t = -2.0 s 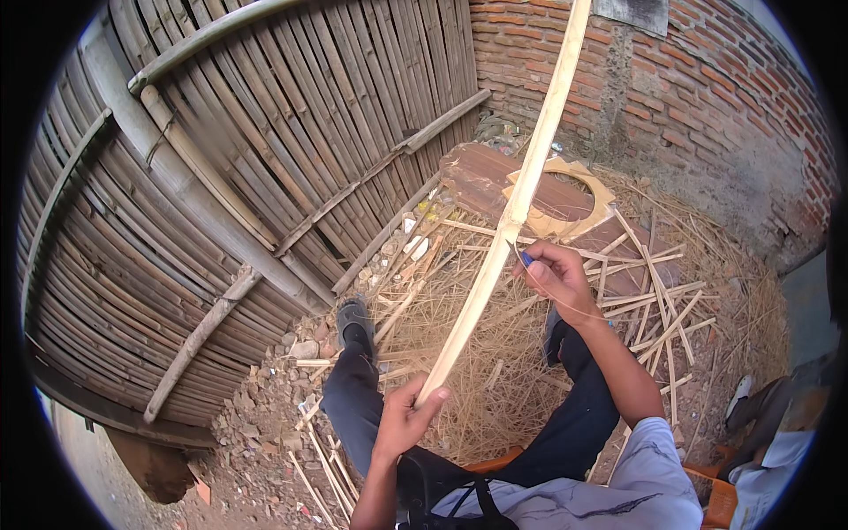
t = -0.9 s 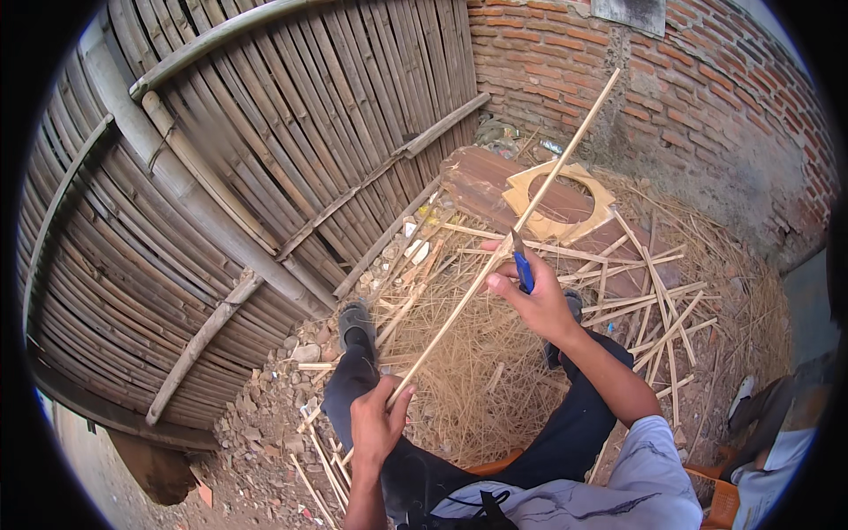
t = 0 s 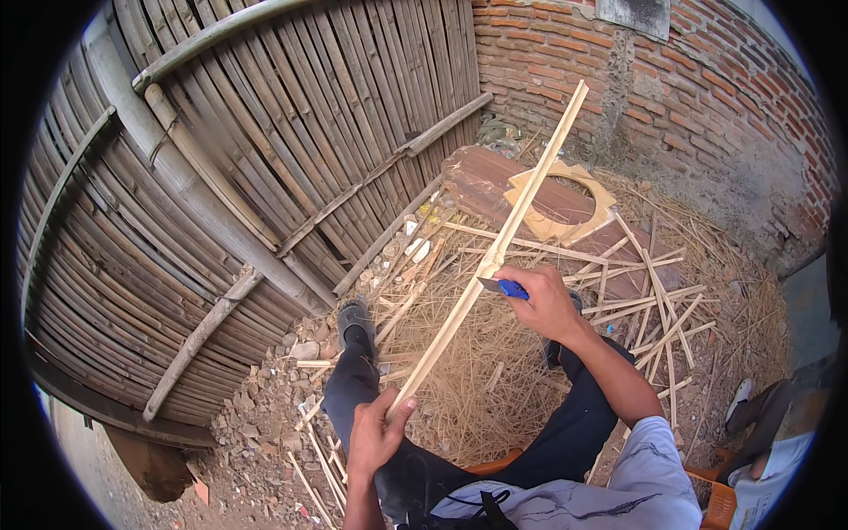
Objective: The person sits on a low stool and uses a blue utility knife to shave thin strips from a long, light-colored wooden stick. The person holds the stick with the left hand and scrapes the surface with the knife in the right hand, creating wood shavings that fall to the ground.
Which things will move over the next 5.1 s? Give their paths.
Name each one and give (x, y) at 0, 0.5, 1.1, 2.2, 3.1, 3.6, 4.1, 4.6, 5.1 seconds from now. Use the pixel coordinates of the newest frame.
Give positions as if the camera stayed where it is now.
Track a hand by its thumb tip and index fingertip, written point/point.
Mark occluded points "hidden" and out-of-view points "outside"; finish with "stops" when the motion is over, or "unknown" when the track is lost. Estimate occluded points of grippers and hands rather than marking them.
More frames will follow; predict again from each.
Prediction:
long pale bamboo stick: (489, 266) (485, 308) (383, 294) (437, 348) (432, 371) (437, 369) (435, 373) (418, 392) (416, 371)
blue utility knife: (510, 288) (523, 314) (529, 261) (528, 272) (472, 351) (467, 354) (489, 308) (536, 257) (473, 382)
left hand: (413, 400)/(401, 413) (387, 426)/(387, 435) (336, 423)/(340, 429) (394, 401)/(376, 368) (431, 380)/(445, 378) (435, 372)/(453, 375) (429, 381)/(446, 391) (426, 402)/(427, 409) (461, 410)/(430, 395)
right hand: (503, 290)/(500, 281) (500, 333)/(498, 336) (513, 261)/(517, 254) (494, 275)/(481, 274) (468, 367)/(471, 341) (461, 370)/(464, 345) (474, 323)/(482, 301) (525, 253)/(528, 247) (474, 371)/(467, 361)

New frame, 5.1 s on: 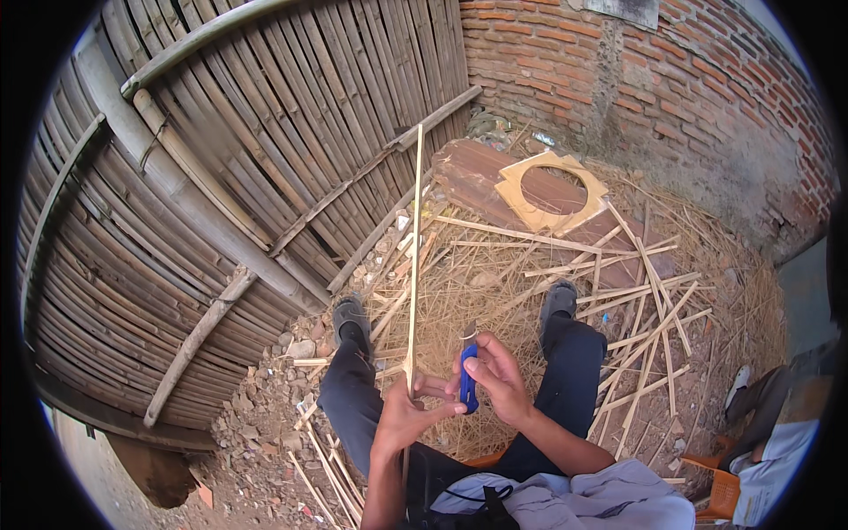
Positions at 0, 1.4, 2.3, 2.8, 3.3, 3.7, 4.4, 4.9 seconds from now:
long pale bamboo stick: (411, 364) (372, 363) (377, 362) (377, 357) (375, 361) (366, 368) (377, 363) (383, 361)
blue utility knife: (468, 374) (428, 370) (432, 371) (430, 365) (429, 367) (420, 373) (431, 371) (437, 370)
left hand: (457, 403)/(425, 388) (420, 400)/(387, 389) (423, 399)/(391, 390) (421, 395)/(389, 383) (421, 396)/(389, 386) (412, 401)/(381, 394) (423, 399)/(390, 391) (427, 398)/(395, 389)
right hand: (467, 363)/(461, 353) (567, 390)/(573, 395) (617, 415)/(618, 422) (605, 483)/(611, 485) (587, 487)/(588, 489) (546, 422)/(549, 427) (595, 446)/(596, 450) (599, 477)/(604, 475)

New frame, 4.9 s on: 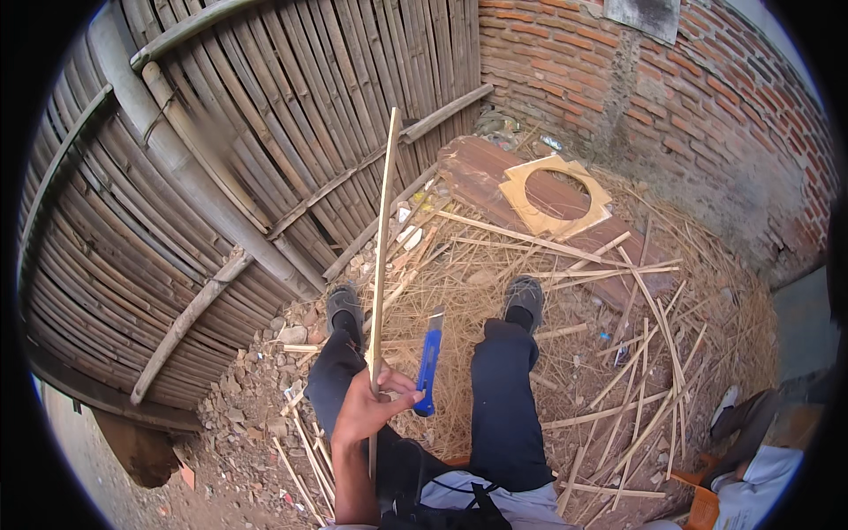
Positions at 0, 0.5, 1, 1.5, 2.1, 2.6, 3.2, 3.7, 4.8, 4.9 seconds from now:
long pale bamboo stick: (374, 354) (369, 355) (371, 357) (371, 359) (408, 355) (403, 348) (425, 360) (426, 382) (422, 358) (421, 358)
blue utility knife: (428, 367) (425, 367) (426, 368) (427, 370) (461, 360) (501, 301) (446, 348) (505, 244) (445, 345) (444, 341)
left hand: (416, 394)/(385, 383) (413, 397)/(381, 386) (415, 400)/(383, 385) (414, 402)/(382, 388) (446, 394)/(413, 386) (416, 365)/(409, 367) (434, 368)/(422, 368) (430, 388)/(428, 406) (438, 368)/(420, 370) (435, 367)/(417, 369)
right hand: (580, 483)/(586, 482) (587, 439)/(591, 439) (572, 447)/(578, 445) (566, 480)/(573, 478) (509, 330)/(504, 324) (497, 305)/(488, 305) (445, 363)/(458, 344) (502, 250)/(512, 246) (445, 356)/(452, 339) (444, 353)/(451, 335)

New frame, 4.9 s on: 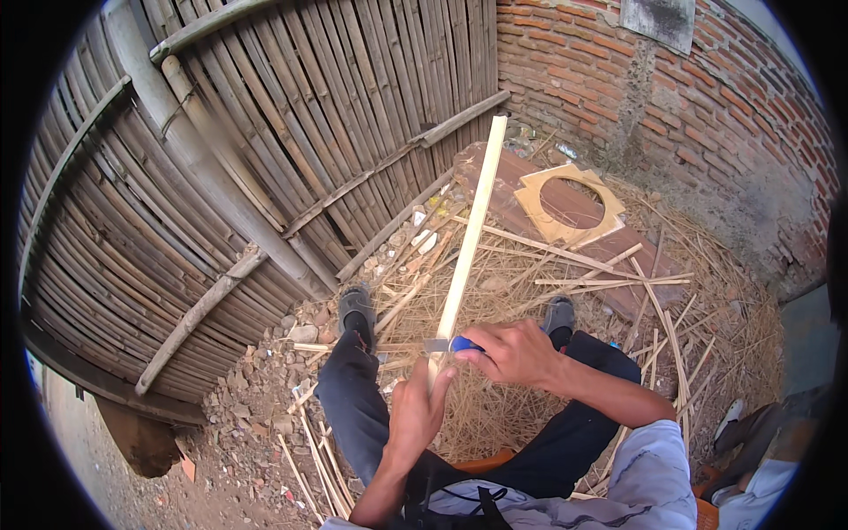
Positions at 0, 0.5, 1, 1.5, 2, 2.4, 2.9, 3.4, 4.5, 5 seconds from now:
long pale bamboo stick: (437, 360) (398, 388) (407, 360) (427, 359) (437, 357) (438, 392) (430, 360) (441, 357) (407, 395) (436, 354)
blue utility knife: (461, 344) (547, 248) (488, 295) (455, 352) (458, 346) (543, 233) (458, 352) (465, 347) (562, 222) (468, 335)
left hand: (451, 370)/(432, 372) (410, 400)/(399, 402) (407, 365)/(419, 388) (452, 372)/(438, 381) (457, 361)/(445, 367) (444, 399)/(436, 411) (440, 369)/(441, 364) (443, 365)/(449, 356) (405, 405)/(413, 411) (444, 365)/(440, 365)
right hand: (460, 356)/(467, 339) (540, 249)/(548, 247) (491, 296)/(498, 296) (458, 366)/(456, 346) (458, 357)/(458, 340) (535, 235)/(540, 237) (455, 364)/(462, 345) (460, 361)/(467, 341) (550, 216)/(553, 218) (461, 349)/(467, 329)

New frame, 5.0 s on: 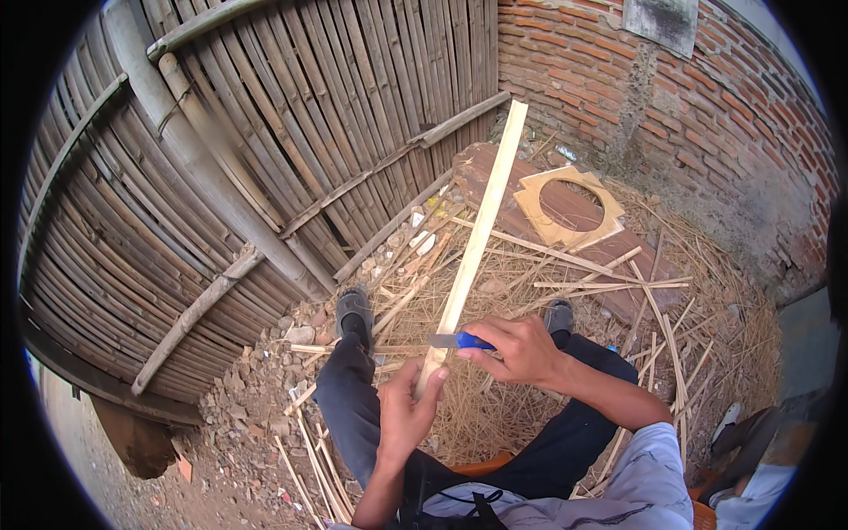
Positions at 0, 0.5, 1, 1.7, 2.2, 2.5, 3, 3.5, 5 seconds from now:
long pale bamboo stick: (435, 359) (435, 356) (425, 391) (427, 378) (444, 370) (450, 367) (426, 367) (432, 358) (440, 357)
blue utility knife: (468, 341) (466, 340) (529, 248) (498, 298) (500, 288) (502, 290) (466, 337) (464, 333) (475, 341)
left hand: (443, 370)/(439, 369) (443, 365)/(437, 363) (433, 399)/(427, 401) (430, 382)/(441, 380) (448, 373)/(451, 360) (443, 371)/(463, 367) (445, 367)/(432, 354) (449, 361)/(420, 339) (453, 365)/(433, 335)
right hand: (461, 354)/(467, 334) (460, 357)/(466, 336) (515, 249)/(521, 241) (468, 317)/(463, 292) (467, 312)/(468, 292) (466, 312)/(471, 288) (461, 346)/(467, 332) (457, 346)/(463, 329) (469, 343)/(461, 326)

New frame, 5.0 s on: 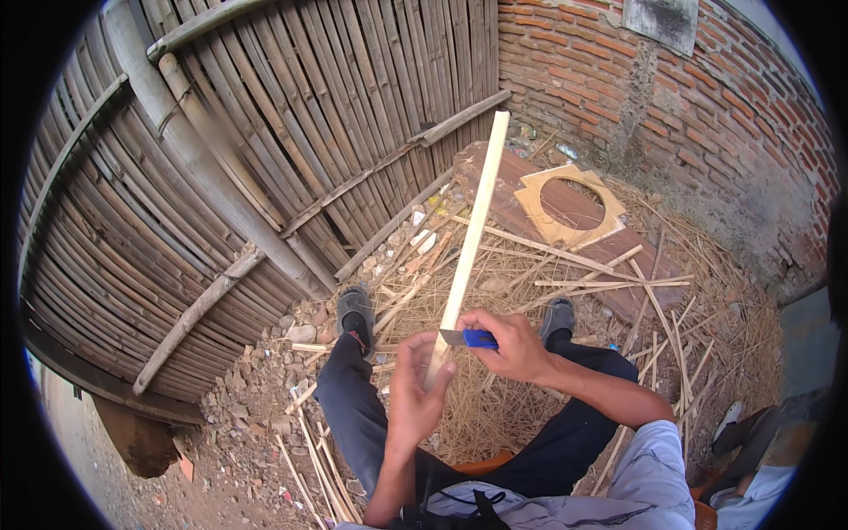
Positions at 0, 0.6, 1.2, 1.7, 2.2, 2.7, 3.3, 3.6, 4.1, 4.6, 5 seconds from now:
long pale bamboo stick: (440, 355) (435, 350) (434, 348) (433, 345) (428, 366) (410, 397) (399, 404) (395, 410) (397, 408) (419, 419) (426, 413)
blue utility knife: (476, 339) (479, 332) (466, 342) (469, 328) (497, 275) (519, 231) (509, 233) (505, 234) (511, 275) (535, 234) (526, 246)
left hand: (453, 363)/(433, 334) (447, 360)/(436, 339) (445, 357)/(436, 339) (441, 357)/(433, 338) (437, 377)/(430, 356) (416, 410)/(415, 395) (404, 415)/(410, 414) (403, 419)/(404, 410) (406, 421)/(396, 409) (427, 431)/(415, 415) (443, 414)/(431, 376)
right hand: (469, 341)/(462, 325) (465, 344)/(465, 325) (457, 357)/(459, 336) (460, 342)/(464, 321) (486, 282)/(493, 269) (508, 234)/(515, 225) (499, 238)/(506, 230) (497, 237)/(492, 241) (491, 290)/(481, 283) (512, 240)/(513, 223) (508, 253)/(504, 246)

